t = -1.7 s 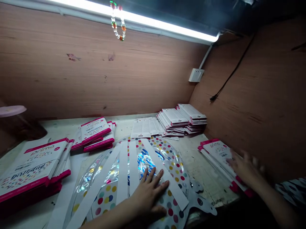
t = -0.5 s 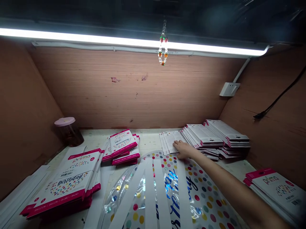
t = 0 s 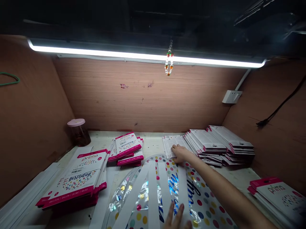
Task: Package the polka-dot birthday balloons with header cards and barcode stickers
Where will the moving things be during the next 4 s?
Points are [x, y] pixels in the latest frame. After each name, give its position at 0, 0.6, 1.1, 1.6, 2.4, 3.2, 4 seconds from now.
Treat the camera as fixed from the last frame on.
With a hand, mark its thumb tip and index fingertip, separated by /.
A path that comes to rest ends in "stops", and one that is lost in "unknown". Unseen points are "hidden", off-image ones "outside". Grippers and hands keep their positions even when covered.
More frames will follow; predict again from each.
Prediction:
stack of pink-and-white birthday packets: [173, 145] [182, 141] outside outside [236, 225] [243, 214] [196, 201]
left hand: outside/[191, 217] outside/[191, 198] [205, 224]/[201, 208] [212, 220]/[208, 212] [209, 210]/[203, 208] [212, 206]/[205, 197] [182, 193]/[173, 177]
right hand: [173, 156]/[172, 151] [195, 149]/[188, 139] outside outside [226, 154]/[218, 150] outside/[267, 225] unknown

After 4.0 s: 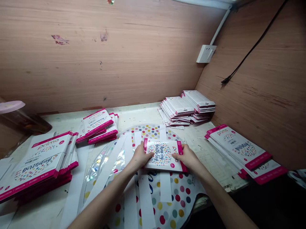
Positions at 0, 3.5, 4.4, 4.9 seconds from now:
stack of pink-and-white birthday packets: [164, 155] [151, 159] stops
left hand: [153, 153]/[147, 143] outside outside unknown

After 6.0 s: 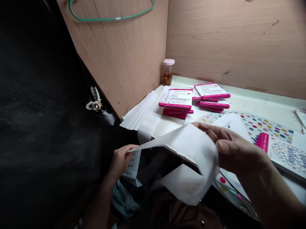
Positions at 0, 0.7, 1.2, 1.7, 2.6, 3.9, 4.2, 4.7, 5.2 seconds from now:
long barcode label backing strip: [184, 149] [185, 169] [162, 187] [146, 166] [156, 165] [166, 150] [164, 147] [161, 152] [161, 154]
white barcode sticker: hidden hidden hidden hidden [156, 174] [145, 167] [142, 167] [137, 166] [138, 167]
left hand: [133, 150]/[137, 147] [169, 204]/[163, 146] [151, 164]/[155, 160] [139, 166]/[140, 168] [152, 161]/[154, 160] [169, 152]/[167, 154] [168, 152]/[165, 151] [167, 154]/[165, 154] [165, 152]/[164, 153]
right hand: [222, 149]/[186, 130] [190, 138]/[184, 131] [173, 183]/[160, 180] [143, 139]/[145, 143] [166, 167]/[164, 163] [153, 167]/[160, 172] [160, 163]/[163, 157] [174, 165]/[169, 160] [174, 167]/[170, 163]

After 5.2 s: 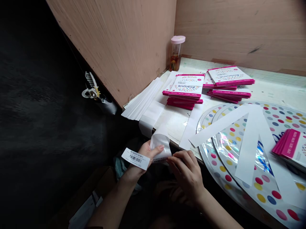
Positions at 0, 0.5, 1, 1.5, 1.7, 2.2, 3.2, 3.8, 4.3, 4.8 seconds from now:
long barcode label backing strip: [161, 147] [161, 148] [164, 144] [161, 142] [161, 142] [163, 145] [168, 136] [166, 136] [168, 140] [154, 118]
white barcode sticker: [135, 158] [135, 154] [140, 151] [135, 154] [136, 156] [136, 149] [139, 147] [142, 150] [137, 141] [122, 151]
white barcode sticker: hidden [162, 165] [128, 168] [124, 170] [124, 172] [126, 164] [129, 163] [131, 166] [128, 158] [119, 173]
white barcode sticker: hidden hidden hidden hidden hidden [166, 172] [124, 176] [126, 180] [125, 172] [120, 189]
white barcode sticker: hidden hidden hidden hidden hidden hidden [167, 152] [166, 154] [130, 221] [126, 201]
left hand: [164, 145]/[164, 145] [167, 144]/[165, 146] [166, 138]/[165, 141] [166, 143]/[166, 145] [166, 143]/[166, 145] [166, 138]/[165, 139] [169, 135]/[168, 135] [172, 138]/[169, 135] [163, 128]/[158, 128] [150, 122]/[142, 121]
right hand: [174, 161]/[169, 157] [176, 173]/[171, 178] [146, 168]/[148, 166] [173, 156]/[170, 151] [176, 156]/[171, 149] [180, 178]/[175, 179] [177, 151]/[176, 147] [179, 154]/[175, 148] [145, 206]/[150, 210] [155, 200]/[163, 186]

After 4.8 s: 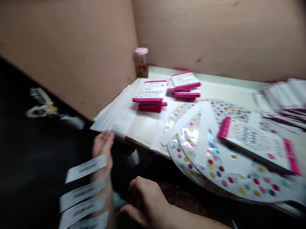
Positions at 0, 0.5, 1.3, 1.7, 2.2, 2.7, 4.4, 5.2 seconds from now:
stack of pink-and-white birthday packets: [257, 144] [257, 144] [261, 141] [258, 143] [257, 141] [255, 142] [257, 145] [243, 142]
white barcode sticker: [86, 169] [189, 141] hidden hidden hidden hidden [255, 136] [250, 139]
white barcode sticker: [82, 194] [175, 150] [205, 132] [203, 132] [205, 134] [205, 134] [209, 133] [211, 134]
white barcode sticker: [91, 223] [146, 172] [191, 129] [189, 127] [189, 127] [189, 127] [192, 129] [193, 129]
white paper band: hidden [277, 158] [267, 115] [287, 113] [271, 147] [264, 155] [263, 139] [260, 144]
left hand: [116, 132]/[110, 132] [229, 135]/[229, 132] [241, 150]/[250, 134] [241, 147]/[245, 132] [236, 149]/[260, 132] [238, 150]/[258, 135] [245, 143]/[262, 135] [252, 148]/[269, 130]
right hand: [123, 210]/[132, 193] outside [255, 112]/[257, 108] [271, 111]/[268, 111] [268, 147]/[260, 140] [267, 166]/[253, 157] [264, 138]/[253, 137] [256, 136]/[258, 138]

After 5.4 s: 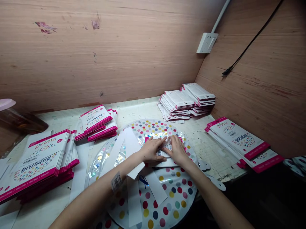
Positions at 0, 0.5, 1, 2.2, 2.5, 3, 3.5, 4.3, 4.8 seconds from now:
stack of pink-and-white birthday packets: [165, 153] [166, 152] [163, 144] [242, 136] stops
stack of pink-and-white birthday packets: hidden hidden hidden hidden [177, 97] [175, 97] [174, 95] [185, 165] [181, 147]
white barcode sticker: [136, 170] [136, 168] [131, 141] hidden hidden hidden hidden [125, 199] [120, 196]
white barcode sticker: [117, 182] [117, 179] [112, 155] hidden hidden hidden hidden [102, 210] [96, 209]
white paper band: [164, 160] [166, 159] [169, 141] hidden hidden hidden hidden hidden hidden
left hand: [166, 162]/[168, 137] [167, 164]/[166, 147] [170, 131]/[163, 131] [148, 176]/[153, 154] [137, 182]/[145, 161] [128, 182]/[132, 162] [127, 184]/[132, 162] [164, 166]/[163, 155] [157, 150]/[157, 144]
right hand: [165, 146]/[167, 140] [168, 152]/[169, 143] [183, 159]/[193, 146] [205, 123]/[210, 115] [176, 108]/[180, 103] [180, 107]/[183, 104] [180, 102]/[179, 99] [198, 166]/[192, 159] [193, 151]/[194, 142]

